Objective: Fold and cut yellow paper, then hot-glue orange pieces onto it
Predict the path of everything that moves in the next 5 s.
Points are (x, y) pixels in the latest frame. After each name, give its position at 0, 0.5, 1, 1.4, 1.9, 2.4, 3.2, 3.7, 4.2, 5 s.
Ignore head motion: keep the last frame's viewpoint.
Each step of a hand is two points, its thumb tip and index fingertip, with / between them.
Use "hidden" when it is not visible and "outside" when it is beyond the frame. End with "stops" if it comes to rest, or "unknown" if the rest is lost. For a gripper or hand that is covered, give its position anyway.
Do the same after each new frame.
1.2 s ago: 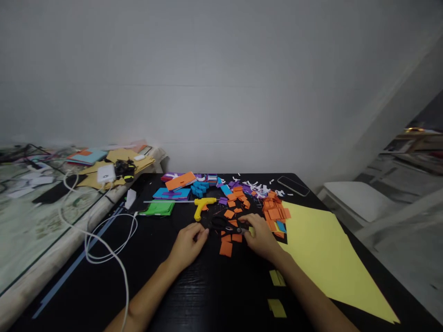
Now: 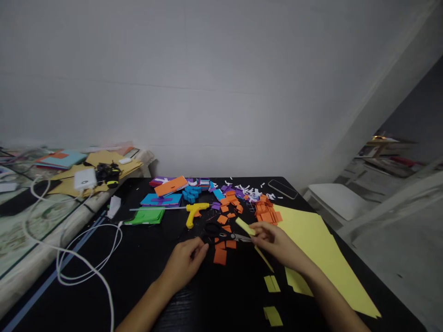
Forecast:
yellow paper cutout with a wide end and narrow strip: (253, 238) (219, 243) (215, 249) (219, 246) (209, 245) (218, 244) (223, 253) (221, 251) (218, 246) (218, 246)
left hand: (208, 244)/(199, 258) (215, 247)/(210, 250) (211, 245)/(207, 256) (178, 250)/(176, 261) (209, 230)/(208, 237) (219, 248)/(213, 258) (217, 248)/(211, 253) (214, 245)/(209, 252) (213, 242)/(208, 246) (215, 244)/(210, 249)
right hand: (252, 238)/(249, 230) (220, 237)/(216, 244) (213, 251)/(209, 250) (218, 244)/(216, 246) (217, 245)/(215, 246) (218, 248)/(216, 246) (218, 250)/(214, 239) (218, 248)/(217, 245) (215, 254)/(219, 246) (216, 255)/(219, 244)

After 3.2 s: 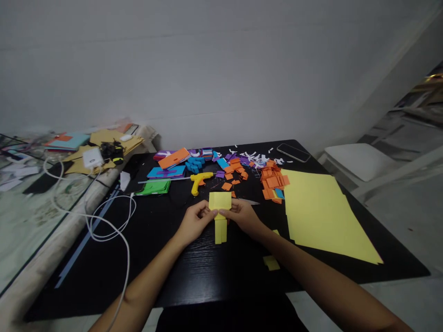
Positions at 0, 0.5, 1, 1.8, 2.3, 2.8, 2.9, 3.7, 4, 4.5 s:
yellow paper cutout with a wide end and narrow strip: (220, 214) (219, 212) (216, 207) (216, 207) (217, 205) (218, 204) (218, 204) (211, 227) (207, 230) (218, 218)
right hand: (219, 212)/(216, 204) (219, 210)/(219, 208) (217, 216)/(221, 209) (218, 216)/(221, 208) (218, 213)/(221, 207) (220, 210)/(223, 209) (221, 209)/(223, 210) (226, 213)/(221, 211) (226, 219)/(220, 215) (220, 214)/(221, 206)

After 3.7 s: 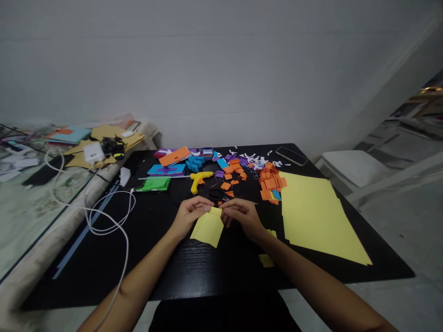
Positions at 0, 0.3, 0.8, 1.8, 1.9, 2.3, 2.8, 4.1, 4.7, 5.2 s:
yellow paper cutout with a wide end and narrow strip: (210, 224) (206, 227) (217, 216) (217, 214) (217, 213) (216, 216) (217, 216) (217, 212) (213, 202) (215, 202)
right hand: (225, 211)/(220, 208) (224, 216)/(219, 212) (219, 212)/(220, 205) (219, 210)/(224, 198) (218, 211)/(223, 201) (217, 213)/(220, 205) (217, 213)/(221, 206) (220, 210)/(226, 204) (217, 214)/(217, 211) (226, 209)/(222, 209)

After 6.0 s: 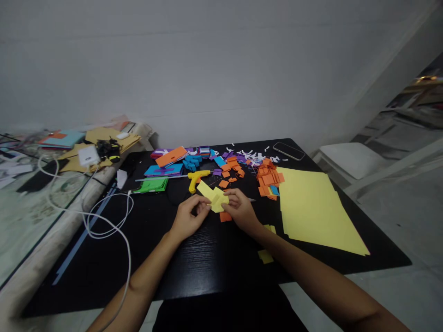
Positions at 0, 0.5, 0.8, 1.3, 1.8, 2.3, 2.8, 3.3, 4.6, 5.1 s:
yellow paper cutout with a wide end and narrow strip: (215, 198) (215, 205) (215, 204) (215, 204) (215, 203) (216, 203) (217, 204) (212, 201) (215, 211) (213, 206)
right hand: (221, 205)/(225, 196) (221, 203)/(223, 197) (221, 202)/(224, 197) (221, 201)/(222, 196) (221, 203)/(222, 196) (218, 208)/(221, 197) (218, 207)/(222, 195) (218, 204)/(222, 200) (219, 206)/(218, 208) (223, 204)/(223, 206)

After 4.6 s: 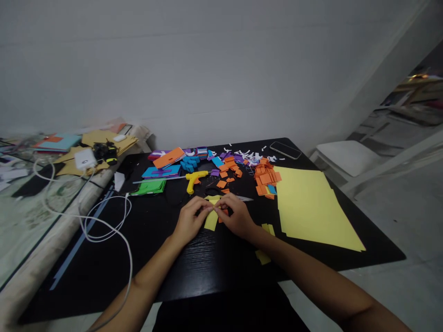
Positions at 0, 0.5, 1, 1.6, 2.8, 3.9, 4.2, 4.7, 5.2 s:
yellow paper cutout with a wide end and narrow strip: (213, 211) (211, 207) (213, 208) (215, 207) (214, 202) (214, 210) (213, 219) (213, 221) (214, 223)

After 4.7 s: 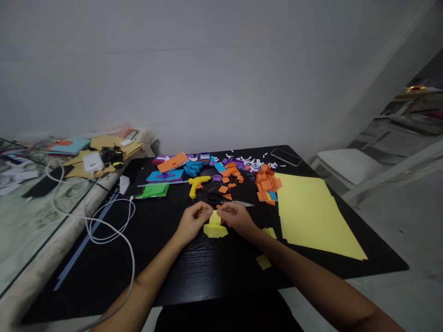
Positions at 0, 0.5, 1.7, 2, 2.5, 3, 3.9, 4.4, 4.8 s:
yellow paper cutout with a wide end and narrow strip: (215, 225) (216, 227) (214, 224) (213, 223) (221, 221) (223, 224) (219, 203) (215, 207) (215, 208)
right hand: (216, 213)/(218, 214) (216, 215)/(218, 217) (216, 212)/(217, 213) (217, 210)/(219, 209) (219, 210)/(218, 209) (219, 214)/(216, 212) (216, 213)/(216, 204) stops

